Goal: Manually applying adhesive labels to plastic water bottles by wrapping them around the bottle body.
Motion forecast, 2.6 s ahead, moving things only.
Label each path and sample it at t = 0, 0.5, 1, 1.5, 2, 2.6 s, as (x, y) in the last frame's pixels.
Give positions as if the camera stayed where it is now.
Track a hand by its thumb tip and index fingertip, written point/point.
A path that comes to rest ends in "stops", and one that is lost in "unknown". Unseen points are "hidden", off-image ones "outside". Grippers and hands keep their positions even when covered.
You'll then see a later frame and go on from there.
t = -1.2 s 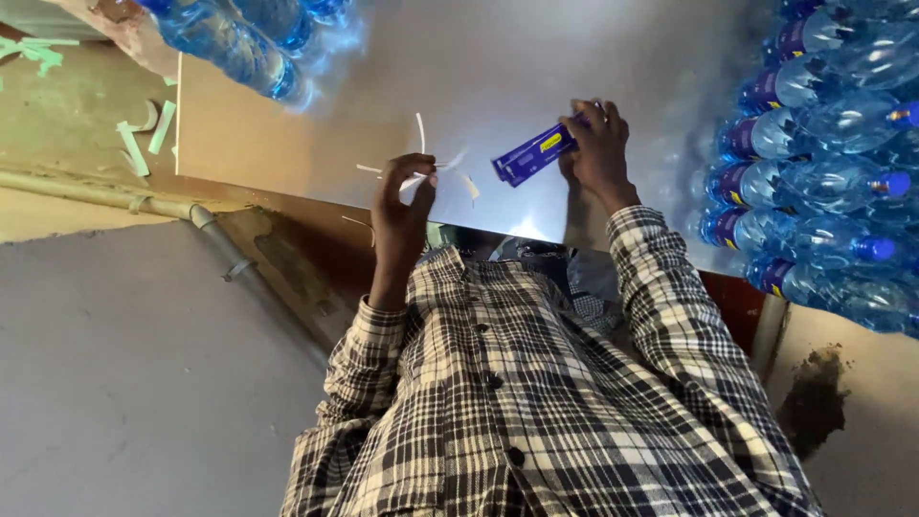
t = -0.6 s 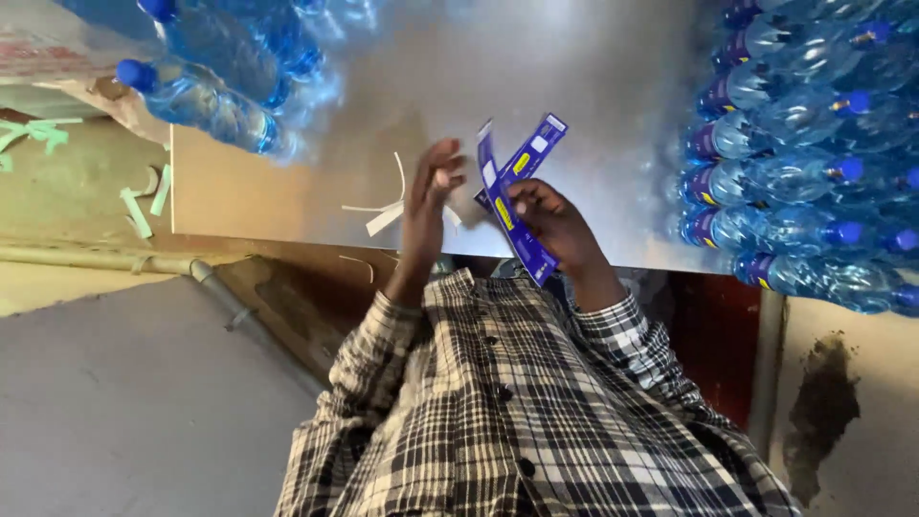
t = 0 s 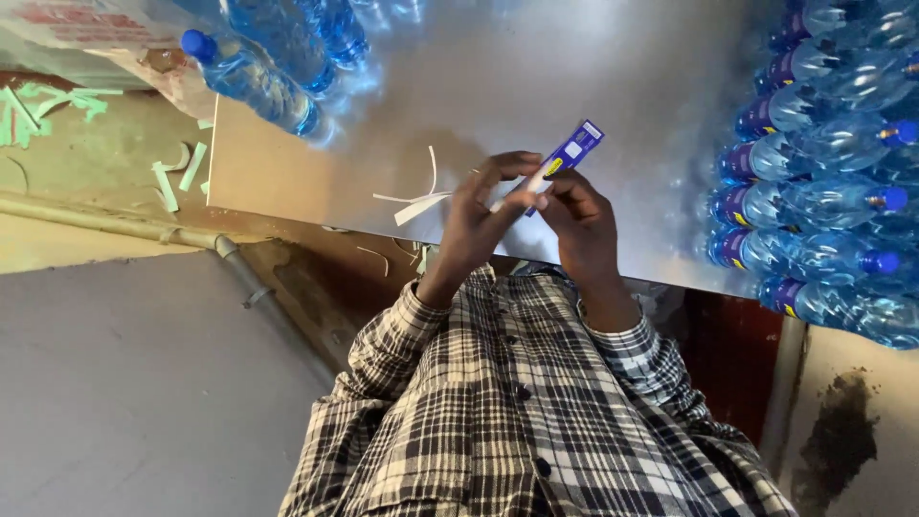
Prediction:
single purple label with white back: (528, 187) (556, 177) (488, 211) (423, 150) (350, 143) (519, 165)
left hand: (537, 196)/(533, 162) (430, 217)/(422, 213) (503, 204)/(500, 192) (337, 174)/(341, 172) (423, 193)/(386, 176) (313, 125)/(250, 123)
right hand: (540, 192)/(539, 196) (657, 150)/(657, 158) (531, 201)/(519, 195) (516, 188)/(511, 188) (473, 190)/(463, 177) (575, 162)/(578, 162)

